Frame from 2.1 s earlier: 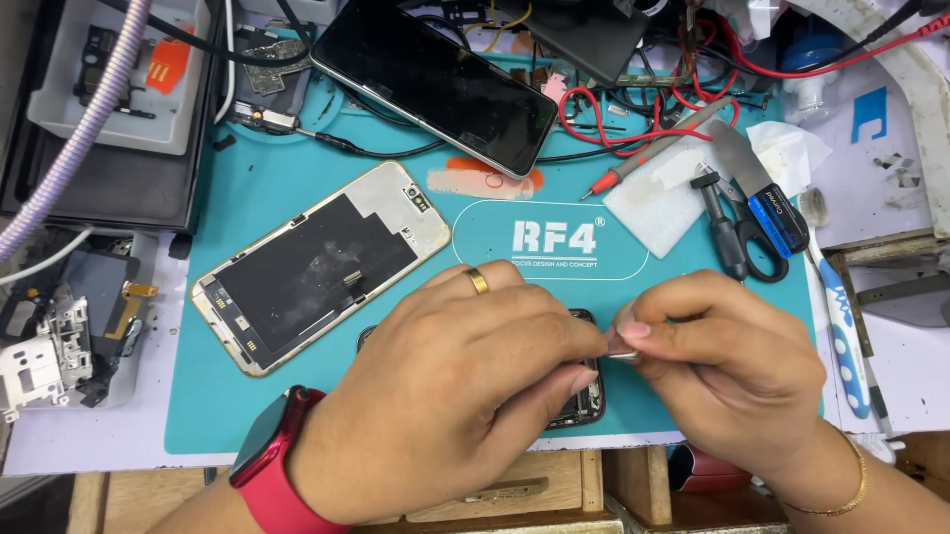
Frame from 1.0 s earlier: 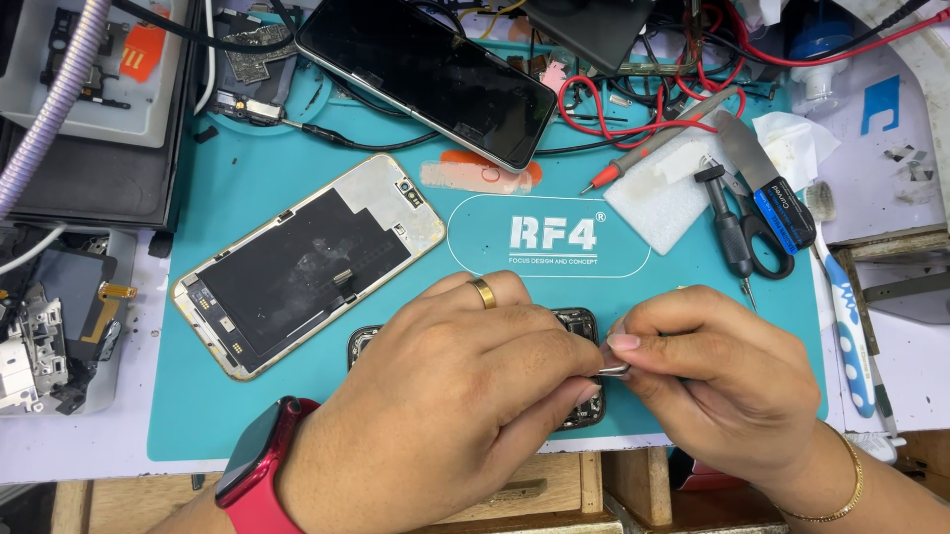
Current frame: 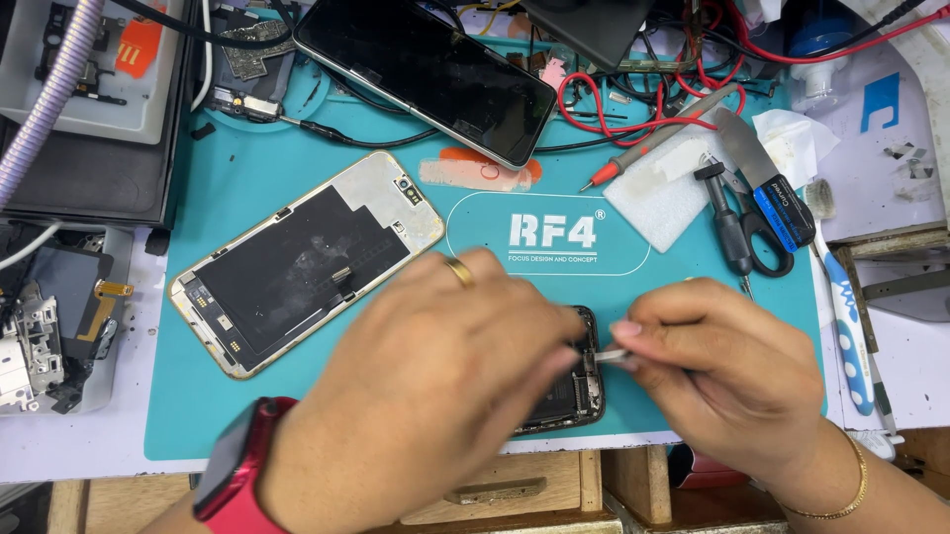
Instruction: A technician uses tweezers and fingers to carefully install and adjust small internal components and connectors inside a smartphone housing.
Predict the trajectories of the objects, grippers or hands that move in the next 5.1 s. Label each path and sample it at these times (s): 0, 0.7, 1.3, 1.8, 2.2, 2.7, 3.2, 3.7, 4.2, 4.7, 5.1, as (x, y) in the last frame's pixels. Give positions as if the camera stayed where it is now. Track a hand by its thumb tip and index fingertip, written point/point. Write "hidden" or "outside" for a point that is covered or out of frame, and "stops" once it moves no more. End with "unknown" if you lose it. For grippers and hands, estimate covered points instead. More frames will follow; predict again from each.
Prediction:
metal tweezers: (610, 355) (585, 307) (583, 307) stops
left hand: (569, 349)/(563, 336) (501, 281)/(489, 287) (503, 282)/(484, 298) (505, 285)/(484, 299) (506, 285)/(482, 304) (506, 285)/(480, 307) stops
right hand: (620, 345)/(623, 329) (628, 318)/(605, 310) (630, 315)/(601, 307) (628, 310)/(598, 306) (631, 309)/(603, 308) (628, 309)/(601, 309) (627, 309)/(599, 307) (623, 308)/(594, 305) (625, 312)/(601, 307) (623, 309)/(597, 306) (618, 307)/(593, 310)

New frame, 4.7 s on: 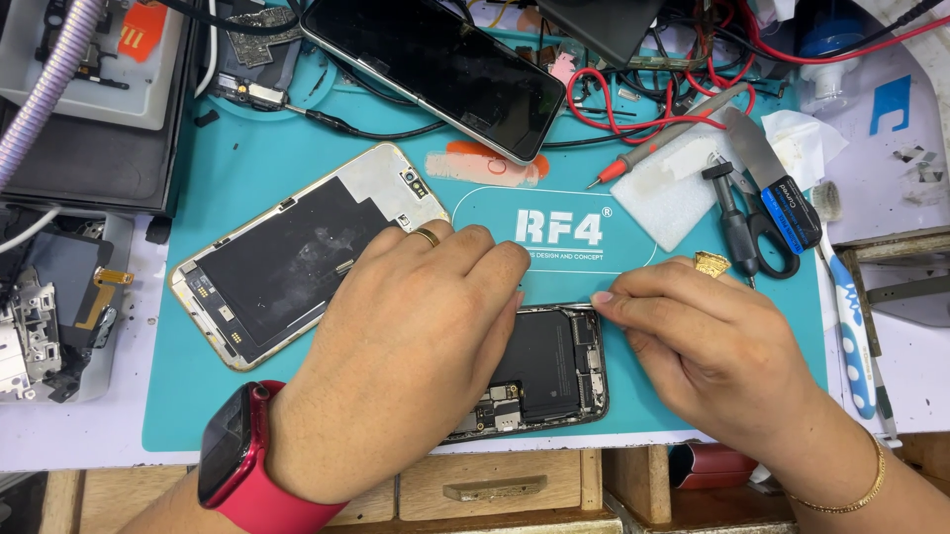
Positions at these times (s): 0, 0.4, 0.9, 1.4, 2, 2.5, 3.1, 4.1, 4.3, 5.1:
metal tweezers: (585, 304) (580, 305) (576, 305) (577, 306) (581, 304) (580, 305) (574, 305) (562, 304) (565, 304) (578, 305)
right hand: (627, 309)/(601, 305) (622, 306)/(597, 309) (624, 307)/(587, 303) (623, 308)/(589, 303) (627, 313)/(595, 302) (624, 310)/(594, 304) (620, 308)/(587, 303) (612, 307)/(574, 302) (614, 306)/(577, 304) (624, 307)/(595, 305)

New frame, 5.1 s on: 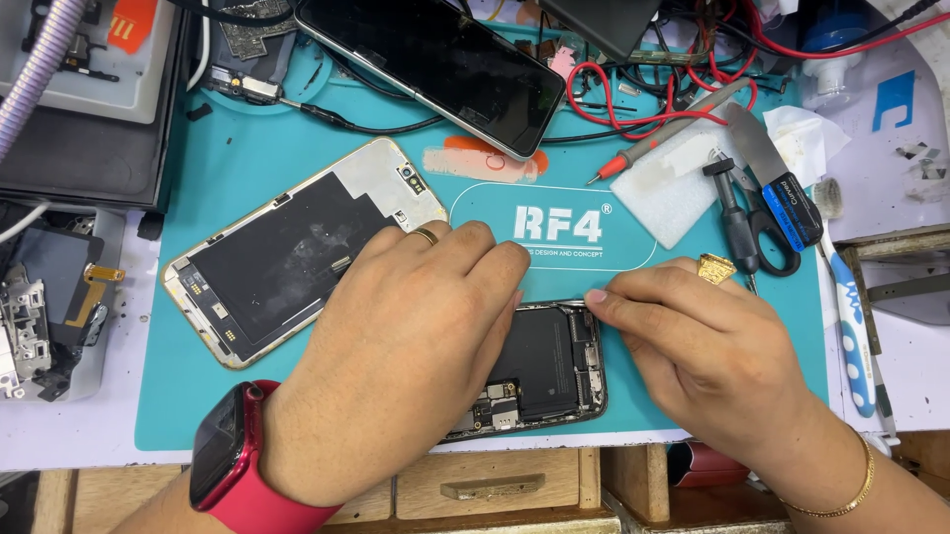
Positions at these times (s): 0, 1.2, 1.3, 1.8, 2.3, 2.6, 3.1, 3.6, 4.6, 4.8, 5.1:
left hand: (509, 287)/(489, 306) (511, 284)/(489, 307) (510, 286)/(488, 308) (511, 285)/(489, 307) (511, 285)/(488, 307) (509, 288)/(490, 306) (509, 289)/(489, 308) (509, 290)/(490, 308) (466, 304)/(501, 311) stops

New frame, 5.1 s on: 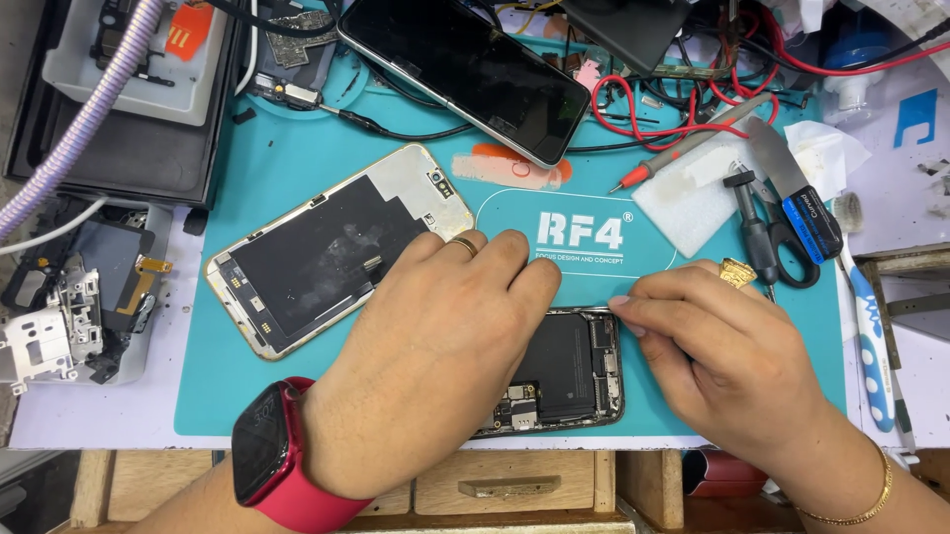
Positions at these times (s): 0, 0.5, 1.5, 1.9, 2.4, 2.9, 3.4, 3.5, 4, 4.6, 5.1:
left hand: (485, 310)/(517, 315) (481, 312)/(516, 316) (486, 312)/(519, 314) (490, 309)/(517, 316) (489, 309)/(516, 317) (485, 312)/(518, 316) (478, 312)/(517, 316) (478, 312)/(516, 316) (479, 314)/(518, 316) (490, 306)/(517, 315) (501, 300)/(510, 314)

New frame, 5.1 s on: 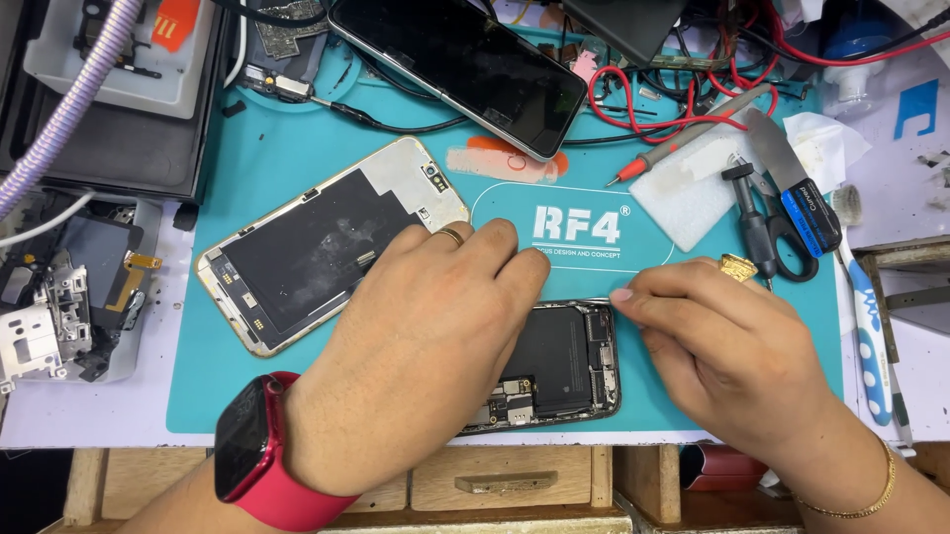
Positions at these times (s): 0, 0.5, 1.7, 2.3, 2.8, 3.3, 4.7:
left hand: (496, 295)/(505, 309) (460, 299)/(476, 321) (487, 301)/(493, 319) (499, 302)/(503, 316) stops
right hand: (652, 302)/(623, 302) (648, 304)/(618, 304) (633, 309)/(615, 300) (639, 305)/(611, 303) (627, 309)/(605, 297) (633, 309)/(614, 302) (636, 303)/(611, 305)

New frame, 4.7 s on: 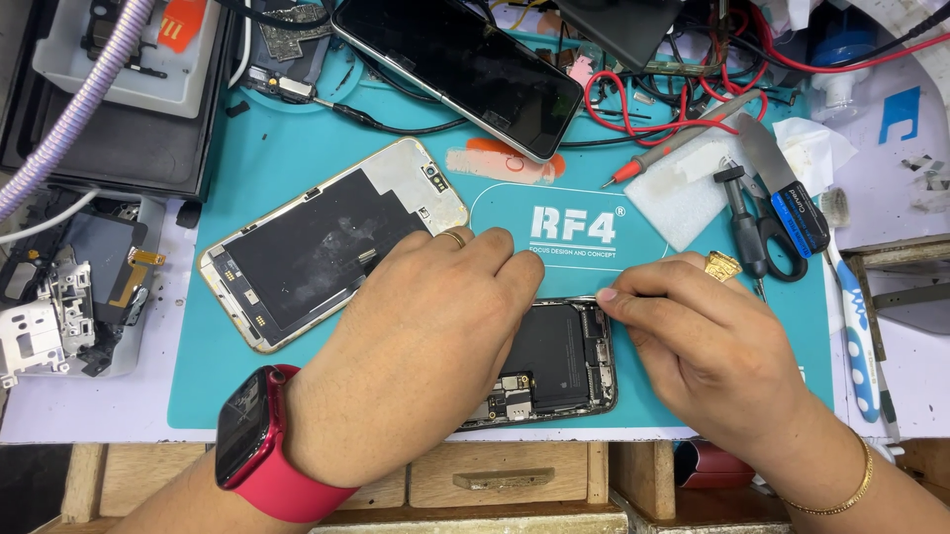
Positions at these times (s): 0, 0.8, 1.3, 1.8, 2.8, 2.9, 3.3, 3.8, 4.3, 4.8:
left hand: (499, 300)/(505, 312) (491, 303)/(504, 313) (492, 300)/(507, 313) (481, 302)/(505, 313) (480, 305)/(507, 311) (479, 304)/(507, 311) (490, 300)/(505, 313) (488, 303)/(507, 312) (475, 304)/(506, 314) (471, 304)/(503, 315)

